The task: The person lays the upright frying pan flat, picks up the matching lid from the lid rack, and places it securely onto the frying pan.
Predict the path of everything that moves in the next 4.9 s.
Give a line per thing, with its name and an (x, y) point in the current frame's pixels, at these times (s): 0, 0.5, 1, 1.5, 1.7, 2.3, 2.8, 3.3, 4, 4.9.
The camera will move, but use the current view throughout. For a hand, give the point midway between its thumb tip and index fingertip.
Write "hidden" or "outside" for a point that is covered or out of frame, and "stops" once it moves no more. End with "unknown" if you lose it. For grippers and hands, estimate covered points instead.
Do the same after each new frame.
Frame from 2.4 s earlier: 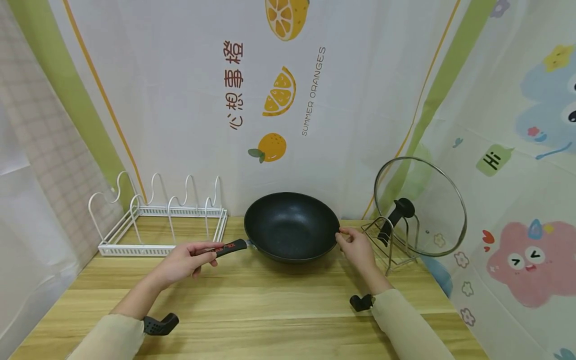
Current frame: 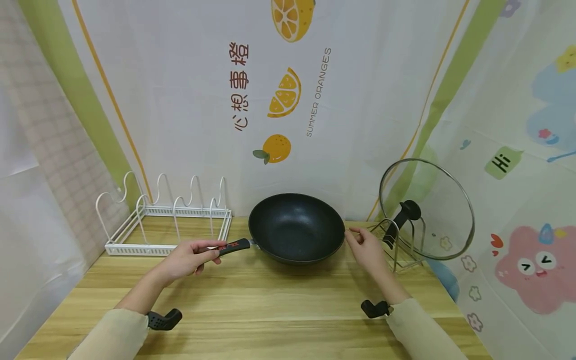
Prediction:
glass pan lid with black handle: (427, 209) (427, 209) (427, 209) (427, 209) (427, 209) (426, 208) (426, 208) (427, 208) (427, 204) (437, 195)
right hand: (344, 230) (376, 216) (400, 225) (393, 220) (399, 216) (387, 208) (388, 208) (388, 208) (389, 208) (395, 200)

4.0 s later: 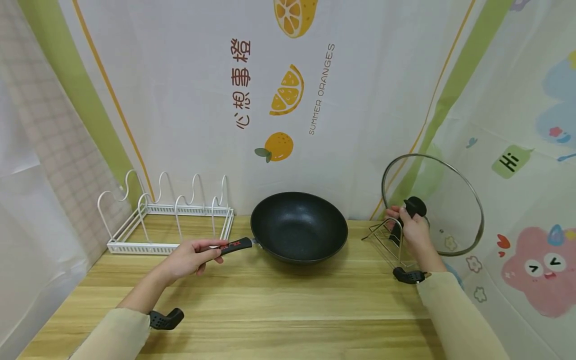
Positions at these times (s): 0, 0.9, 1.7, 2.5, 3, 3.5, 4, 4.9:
glass pan lid with black handle: (432, 204) (443, 195) (452, 186) (464, 176) (459, 173) (440, 173) (422, 181) (391, 197)
right hand: (393, 207) (399, 199) (409, 195) (419, 187) (419, 186) (410, 190) (402, 197) (389, 207)

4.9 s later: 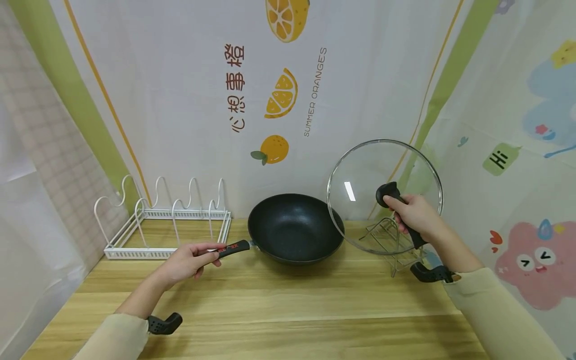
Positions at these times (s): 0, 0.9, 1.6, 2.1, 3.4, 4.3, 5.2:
glass pan lid with black handle: (384, 196) (361, 210) (350, 213) (336, 219) (304, 221) (295, 224) (293, 226)
right hand: (384, 206) (371, 211) (356, 209) (342, 209) (309, 213) (300, 217) (296, 217)

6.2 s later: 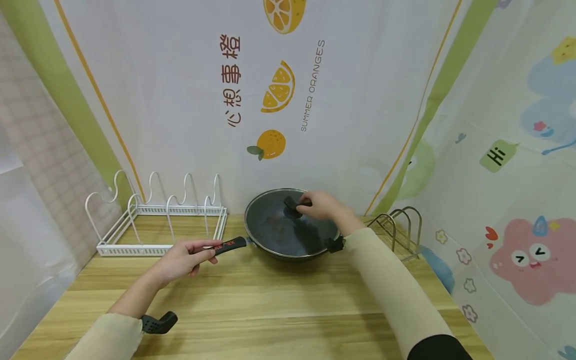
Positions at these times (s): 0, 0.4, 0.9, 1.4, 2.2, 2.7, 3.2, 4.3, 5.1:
right hand: (294, 207) (306, 208) (314, 207) (316, 207) (317, 208) (317, 208) (314, 209) (312, 212) (307, 214)

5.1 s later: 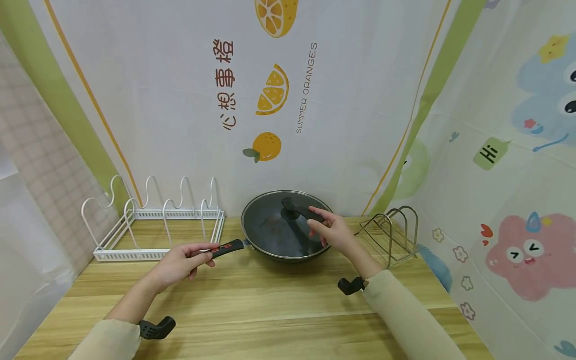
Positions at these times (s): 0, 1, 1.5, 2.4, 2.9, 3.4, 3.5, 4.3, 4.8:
right hand: (304, 215) (302, 216) (301, 216) (299, 217) stops

